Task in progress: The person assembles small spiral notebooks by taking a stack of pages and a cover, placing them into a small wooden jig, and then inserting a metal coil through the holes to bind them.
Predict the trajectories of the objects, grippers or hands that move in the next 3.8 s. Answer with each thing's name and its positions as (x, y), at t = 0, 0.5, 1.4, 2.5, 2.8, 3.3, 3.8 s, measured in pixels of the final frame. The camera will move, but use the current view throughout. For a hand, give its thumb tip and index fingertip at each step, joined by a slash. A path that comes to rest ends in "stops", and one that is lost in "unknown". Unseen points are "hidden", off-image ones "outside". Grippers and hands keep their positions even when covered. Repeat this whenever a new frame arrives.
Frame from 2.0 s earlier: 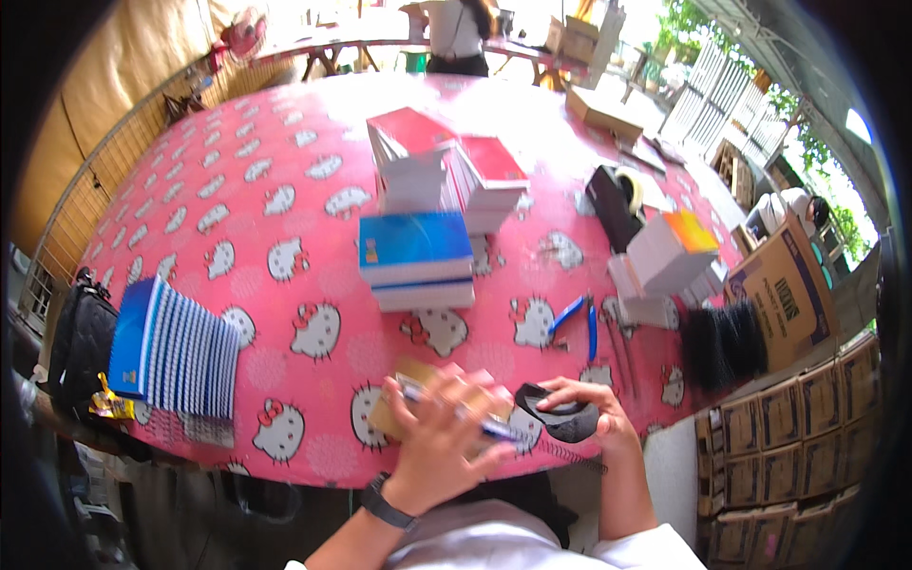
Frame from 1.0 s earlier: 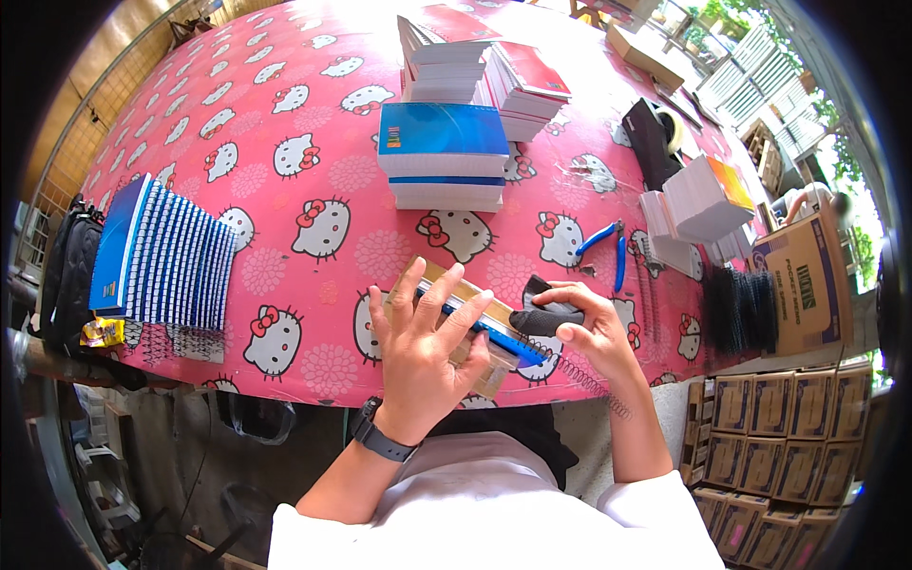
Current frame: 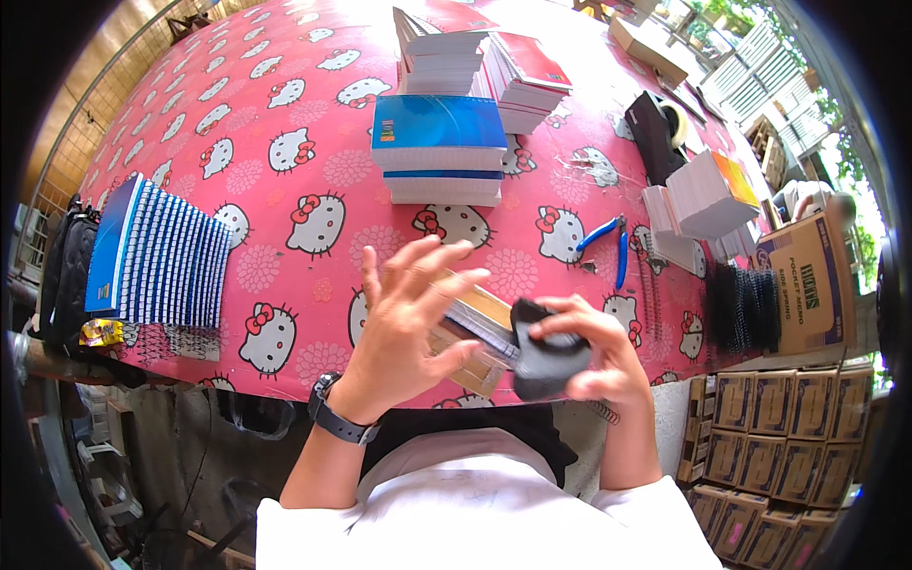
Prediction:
black rubber pad: (546, 352) (531, 342) (541, 248) (548, 256) stops
blue-covered small notebook: (477, 326) (464, 317) (482, 324) (96, 243) (102, 253) (108, 240) (108, 240)
black metal spiral coil: (573, 389) (478, 326) (488, 322) hidden hidden hidden hidden
left hand: (481, 344)/(482, 286) (446, 328)/(421, 269) (452, 316)/(436, 268) (40, 228)/(65, 190) (114, 160)/(133, 156) (385, 142)/(395, 112) (435, 159)/(444, 130)
right hand: (571, 376)/(544, 324) (556, 362)/(536, 313) (527, 282)/(549, 237) (619, 296)/(615, 255) (545, 322)/(545, 304) (517, 353)/(513, 339) (512, 392)/(509, 381)

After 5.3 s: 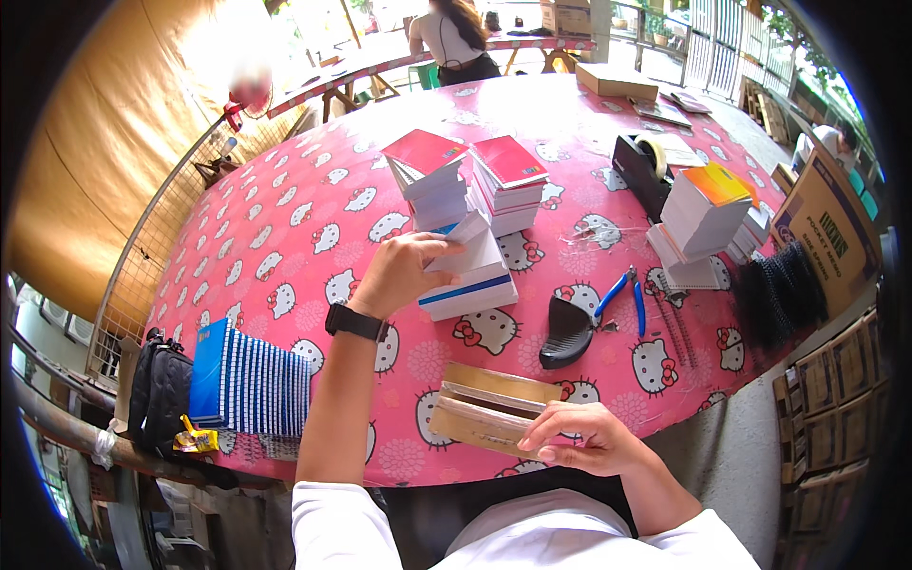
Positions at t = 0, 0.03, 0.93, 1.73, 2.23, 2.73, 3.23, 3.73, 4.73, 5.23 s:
black rubber pad: (566, 333) (566, 333) (566, 333) (566, 333) (566, 333) (566, 333) (566, 333) (566, 333) (562, 335) (591, 361)
blue-covered small notebook: (456, 234) (454, 233) (436, 197) (497, 408) (516, 411) stops
black metal spiral coil: hidden hidden hidden (656, 326) (658, 317) (664, 319) (609, 410) (608, 414) (602, 421) (598, 424)
left hand: (447, 273)/(457, 249) (448, 276)/(458, 249) (418, 237)/(426, 209) (472, 414)/(461, 378) (525, 426)/(515, 387) (552, 422)/(554, 408) (556, 426)/(556, 416) (552, 428)/(556, 416) (571, 428)/(572, 404) (571, 426)/(567, 411)
right hand: (537, 460)/(528, 449) (537, 461)/(528, 449) (539, 451)/(530, 439) (547, 428)/(541, 387) (648, 287)/(650, 287) (658, 322)/(658, 297) (605, 423)/(599, 408) (605, 425)/(598, 413) (562, 371)/(553, 314) (609, 398)/(583, 345)

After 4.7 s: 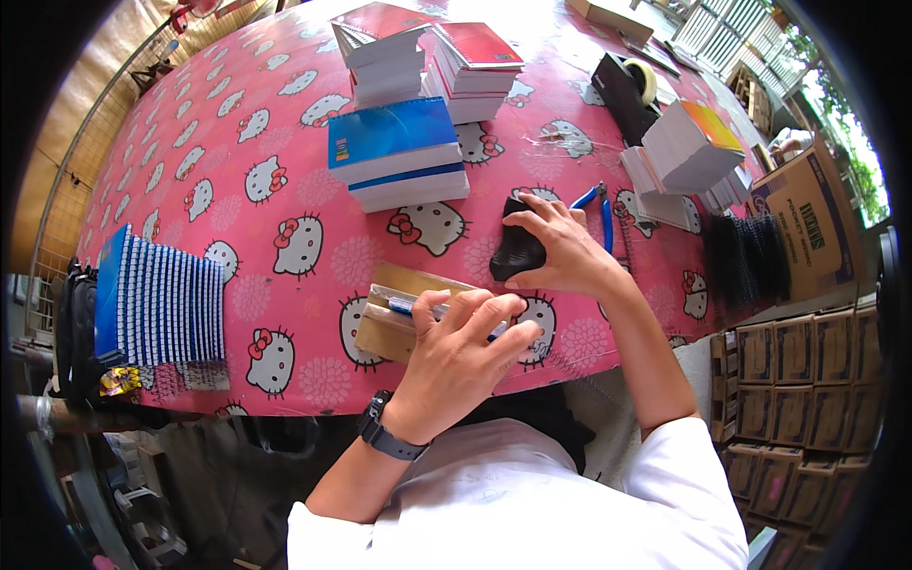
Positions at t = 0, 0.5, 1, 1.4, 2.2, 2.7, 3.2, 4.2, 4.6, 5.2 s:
black rubber pad: (517, 244) (556, 276) (554, 295) (540, 292) (495, 282) (465, 308) (495, 240) stops
blue-covered small notebook: (456, 321) (462, 327) (457, 324) (469, 327) (444, 325) (434, 318) (457, 323) (192, 247) (114, 291) (97, 294)
black metal spiral coil: (571, 351) (569, 355) (583, 355) (545, 353) (524, 348) (490, 347) (487, 327) (121, 210) hidden hidden
left hand: (527, 354)/(530, 324) (527, 352)/(524, 332) (524, 352)/(517, 338) (466, 346)/(466, 316) (420, 329)/(396, 289) (423, 324)/(396, 288) (460, 328)/(457, 308) (117, 310)/(110, 287) (98, 340)/(93, 330) (112, 285)/(105, 270)
right hand: (514, 285)/(508, 219) (576, 323)/(545, 257) (587, 341)/(542, 278) (536, 344)/(532, 281) (492, 336)/(485, 275) (462, 338)/(448, 288) (467, 350)/(474, 298) (565, 290)/(593, 200) (561, 282)/(569, 243) (567, 282)/(572, 252)

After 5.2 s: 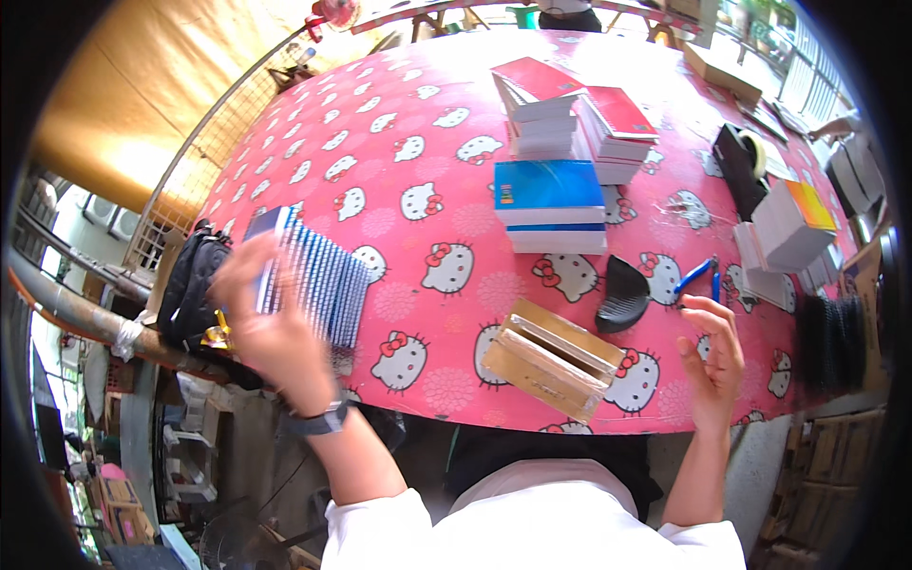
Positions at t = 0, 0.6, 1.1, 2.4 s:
blue-covered small notebook: (547, 187) (547, 187) (566, 186) (559, 157)
left hand: (285, 250)/(280, 236) (547, 214)/(547, 191) (547, 205)/(549, 189) (545, 210)/(558, 179)
right hand: (678, 341)/(687, 315) (672, 369)/(680, 348) (660, 369)/(667, 350) (645, 379)/(648, 363)

